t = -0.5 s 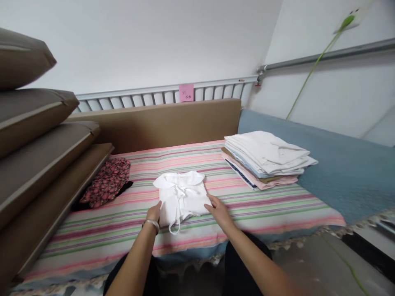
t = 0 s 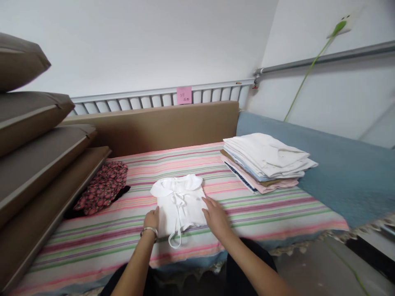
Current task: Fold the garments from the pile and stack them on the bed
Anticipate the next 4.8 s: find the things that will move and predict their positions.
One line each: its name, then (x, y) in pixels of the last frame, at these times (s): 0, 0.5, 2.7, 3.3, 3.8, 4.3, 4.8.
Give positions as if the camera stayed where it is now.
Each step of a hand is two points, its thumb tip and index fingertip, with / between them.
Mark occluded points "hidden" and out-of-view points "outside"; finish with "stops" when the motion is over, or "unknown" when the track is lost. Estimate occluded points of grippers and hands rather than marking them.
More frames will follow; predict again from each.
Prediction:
white blouse with tie strings: (180, 202) hidden (169, 233) (187, 212) (184, 223) stops
right hand: (205, 209)/(202, 198) (193, 209)/(196, 197) (182, 206)/(182, 203) (206, 190)/(205, 188) (199, 196)/(196, 193) (196, 193)/(196, 193) (196, 191)/(195, 187)

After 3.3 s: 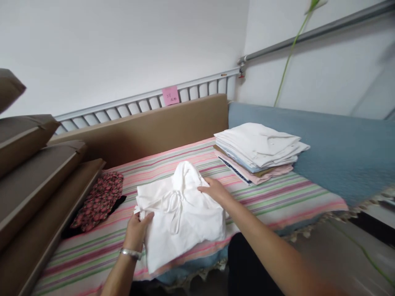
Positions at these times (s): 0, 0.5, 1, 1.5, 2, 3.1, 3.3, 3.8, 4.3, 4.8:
white blouse with tie strings: (181, 215) (180, 227) (182, 226) (181, 224) (183, 222) (181, 224) (181, 223) (183, 228) (181, 223) (183, 222)
left hand: (153, 213)/(150, 210) (155, 224)/(152, 214) (170, 229)/(169, 214) (176, 186)/(173, 185) (179, 181)/(174, 179) (169, 187)/(169, 183) (172, 184)/(173, 181) (183, 207)/(184, 199) (174, 185)/(177, 177) (184, 178)/(182, 184)
right hand: (198, 190)/(198, 188) (193, 196)/(190, 194) (192, 193)/(192, 193) (191, 191)/(189, 187) (188, 192)/(187, 187) (185, 192)/(183, 192) (187, 188)/(183, 186) (192, 189)/(187, 187) (187, 188)/(181, 186) (186, 189)/(184, 182)

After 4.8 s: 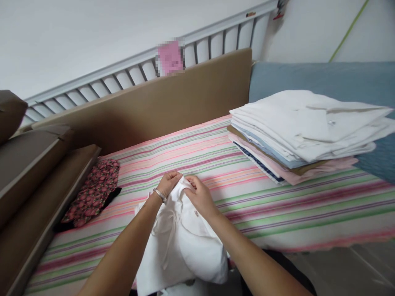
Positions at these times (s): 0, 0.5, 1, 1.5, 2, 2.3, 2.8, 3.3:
white blouse with tie strings: (181, 235) (180, 236) (182, 236) (182, 238) (173, 239) (174, 244) stops
left hand: (184, 174)/(182, 180) (175, 187)/(177, 182) (181, 184)/(182, 186) (193, 213)/(190, 195) (213, 273)/(204, 242) (219, 268)/(206, 236) (214, 264)/(196, 233) (201, 248)/(195, 220)
right hand: (187, 188)/(184, 179) (187, 188)/(187, 176) (194, 186)/(191, 174) (193, 193)/(186, 185) (216, 200)/(211, 198) (228, 246)/(214, 231) (212, 242)/(209, 243) (206, 237)/(205, 238)

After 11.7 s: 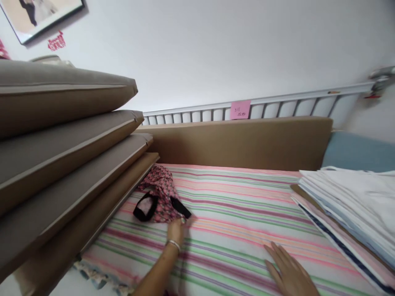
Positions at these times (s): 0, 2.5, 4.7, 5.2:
pink floral top with black trim: (160, 196) outside (206, 167) (195, 234)
left hand: (182, 224)/(185, 223) outside/(231, 282) unknown
right hand: (268, 266)/(264, 246) (251, 165)/(245, 175) (363, 96)/(373, 75) (362, 260)/(360, 245)

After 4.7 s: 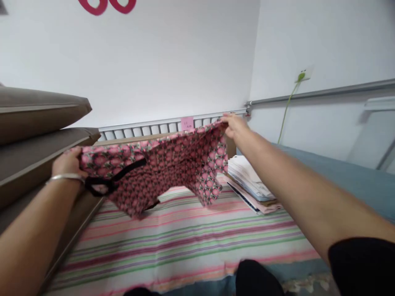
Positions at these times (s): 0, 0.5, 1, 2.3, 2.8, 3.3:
pink floral top with black trim: (164, 169) (160, 216) (165, 233) (162, 217) (167, 215) (179, 228)
right hand: (220, 123)/(222, 115) (235, 195)/(236, 189) (233, 239)/(233, 234) (222, 215)/(224, 219) (219, 213)/(224, 211) (243, 225)/(246, 222)

